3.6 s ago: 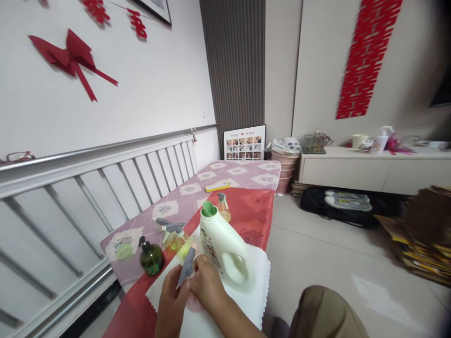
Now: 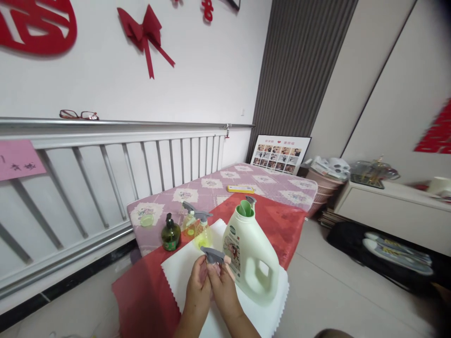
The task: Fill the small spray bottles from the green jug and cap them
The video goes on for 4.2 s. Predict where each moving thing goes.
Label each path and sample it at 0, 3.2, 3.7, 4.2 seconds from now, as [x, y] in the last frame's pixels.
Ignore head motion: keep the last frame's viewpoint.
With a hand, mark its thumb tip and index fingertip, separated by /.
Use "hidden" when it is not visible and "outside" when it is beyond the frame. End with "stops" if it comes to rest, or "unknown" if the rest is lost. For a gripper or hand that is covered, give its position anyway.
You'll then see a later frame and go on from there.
right hand: [208, 263]/[207, 261] [202, 272]/[212, 264] [211, 273]/[213, 264] [210, 269]/[211, 264]

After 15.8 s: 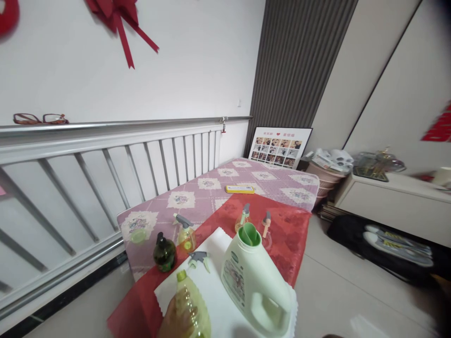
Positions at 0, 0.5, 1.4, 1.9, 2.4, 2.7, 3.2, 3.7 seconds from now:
pale green detergent jug: [255, 282] [255, 282] [253, 274] [282, 282] [284, 302] [283, 310] [282, 309] hidden
ribbed yellow-green spray bottle: [192, 308] [187, 301] [209, 296] [211, 297] stops
left hand: [186, 297]/[185, 289] [185, 293]/[177, 284] [211, 315]/[194, 280] [212, 316]/[195, 282] [213, 317]/[199, 283] stops

